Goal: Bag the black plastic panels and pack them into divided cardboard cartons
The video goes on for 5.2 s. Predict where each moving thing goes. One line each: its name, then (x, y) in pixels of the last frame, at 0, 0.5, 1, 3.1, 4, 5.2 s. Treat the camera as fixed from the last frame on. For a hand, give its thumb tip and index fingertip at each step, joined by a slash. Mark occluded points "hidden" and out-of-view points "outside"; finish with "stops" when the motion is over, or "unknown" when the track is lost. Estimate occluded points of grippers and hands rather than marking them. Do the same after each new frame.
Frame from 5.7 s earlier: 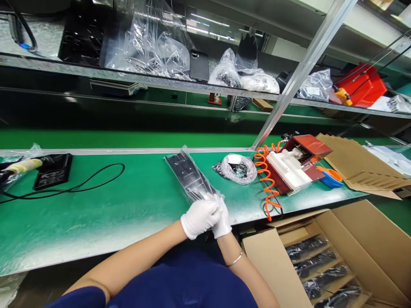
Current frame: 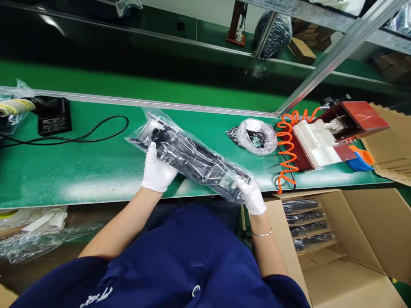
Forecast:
black plastic panel: (196, 161) (232, 177) (242, 180) (225, 176) (265, 180) (241, 190)
clear plastic bag: (189, 157) (169, 148) (144, 137) (144, 137) (137, 139) (145, 142)
left hand: (153, 139)/(167, 136) (118, 115)/(128, 127) (157, 139)/(165, 134) (158, 152)/(173, 143) (198, 148)/(194, 151) (196, 152)/(193, 158)
right hand: (233, 178)/(233, 183) (277, 191)/(278, 193) (295, 204)/(289, 203) (295, 203)/(283, 204) (302, 205)/(295, 197) (283, 200)/(276, 191)

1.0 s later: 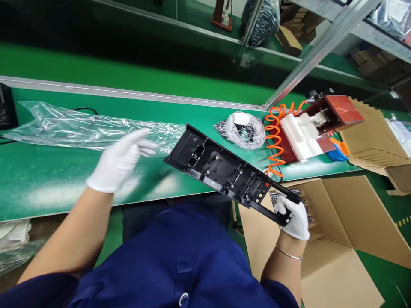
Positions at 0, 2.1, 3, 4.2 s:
black plastic panel: (231, 175) (213, 175) (253, 175) (230, 186)
clear plastic bag: (96, 130) (96, 130) (109, 135) (119, 139)
left hand: (131, 136)/(143, 130) (131, 152)/(150, 141) (183, 144)/(180, 147) (180, 148)/(178, 156)
right hand: (282, 197)/(277, 196) (283, 197)/(271, 199) (289, 198)/(282, 190) (271, 194)/(265, 185)

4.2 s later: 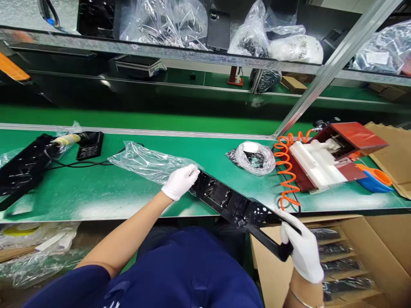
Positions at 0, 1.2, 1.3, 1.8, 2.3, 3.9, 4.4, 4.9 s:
black plastic panel: (239, 210) (209, 171) (209, 172) (209, 172) (210, 176) (314, 244) (321, 249) (318, 251)
clear plastic bag: (154, 164) (203, 162) (204, 164) (209, 173) (210, 176) (310, 246) (316, 250) (315, 253)
left hand: (196, 172)/(193, 178) (221, 199)/(217, 203) (222, 201)/(218, 207) (220, 215)/(218, 219) (213, 234)/(208, 238) (304, 239)/(310, 232) (311, 249)/(317, 240) (305, 254)/(307, 246)
right hand: (281, 221)/(276, 211) (228, 194)/(231, 187) (226, 191)/(230, 185) (232, 195)/(233, 187) (218, 185)/(221, 185) unknown

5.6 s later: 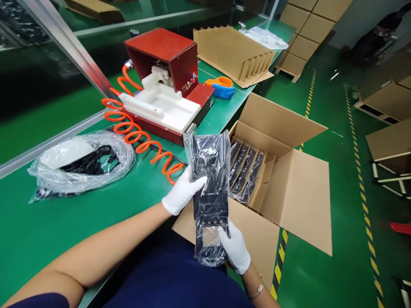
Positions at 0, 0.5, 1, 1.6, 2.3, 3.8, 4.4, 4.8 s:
black plastic panel: (211, 195) (218, 197) (218, 199) (223, 197) (225, 204) (236, 211) (240, 213) (282, 181)
clear plastic bag: (210, 197) (218, 199) (218, 201) (223, 199) (224, 205) (236, 213) (240, 214) (282, 183)
left hand: (206, 176)/(206, 161) (200, 179)/(200, 162) (201, 188)/(215, 182) (200, 196)/(214, 195) (208, 190)/(206, 165) (222, 181)/(214, 151) (225, 178)/(218, 151) (225, 180)/(224, 168)
right hand: (219, 228)/(215, 216) (224, 230)/(220, 220) (224, 232)/(220, 222) (226, 230)/(223, 218) (229, 232)/(225, 221) (233, 237)/(228, 226) (237, 239)/(230, 227) (282, 195)/(282, 188)

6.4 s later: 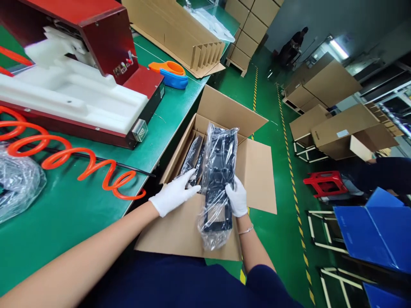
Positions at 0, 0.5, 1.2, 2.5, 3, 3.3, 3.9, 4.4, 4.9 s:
bagged black plastic panel: (218, 184) (216, 191) (214, 191) (217, 167) (219, 156) stops
bagged black plastic panel: (208, 166) (208, 166) (208, 166) (208, 166) (214, 168) (219, 170) (206, 189) (203, 188) (202, 191)
left hand: (198, 186)/(196, 171) (200, 193)/(200, 177) (201, 190)/(202, 181) (196, 194)/(197, 178) (196, 191)/(198, 176) (194, 185)/(195, 172) (199, 182)/(199, 167) (197, 179)/(198, 168) (195, 178)/(196, 174)
right hand: (227, 184)/(229, 173) (217, 194)/(220, 180) (225, 192)/(219, 177) (210, 172)/(214, 168) unknown

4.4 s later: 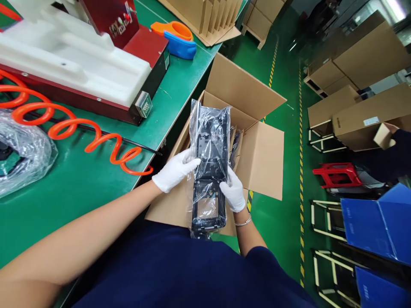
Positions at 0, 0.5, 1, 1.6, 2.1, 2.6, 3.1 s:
bagged black plastic panel: (209, 169) (208, 172) (229, 150) (216, 149) (220, 154) (219, 151) (218, 148)
left hand: (204, 159)/(205, 149) (201, 158)/(203, 155) (201, 160)/(198, 149) (201, 163)/(202, 152) (198, 153)/(197, 144) (199, 155)/(200, 147) (200, 158)/(203, 150)
right hand: (217, 180)/(220, 162) (220, 178)/(217, 161) (237, 154)/(239, 143) (214, 156)/(220, 144) (228, 154)/(227, 147) unknown

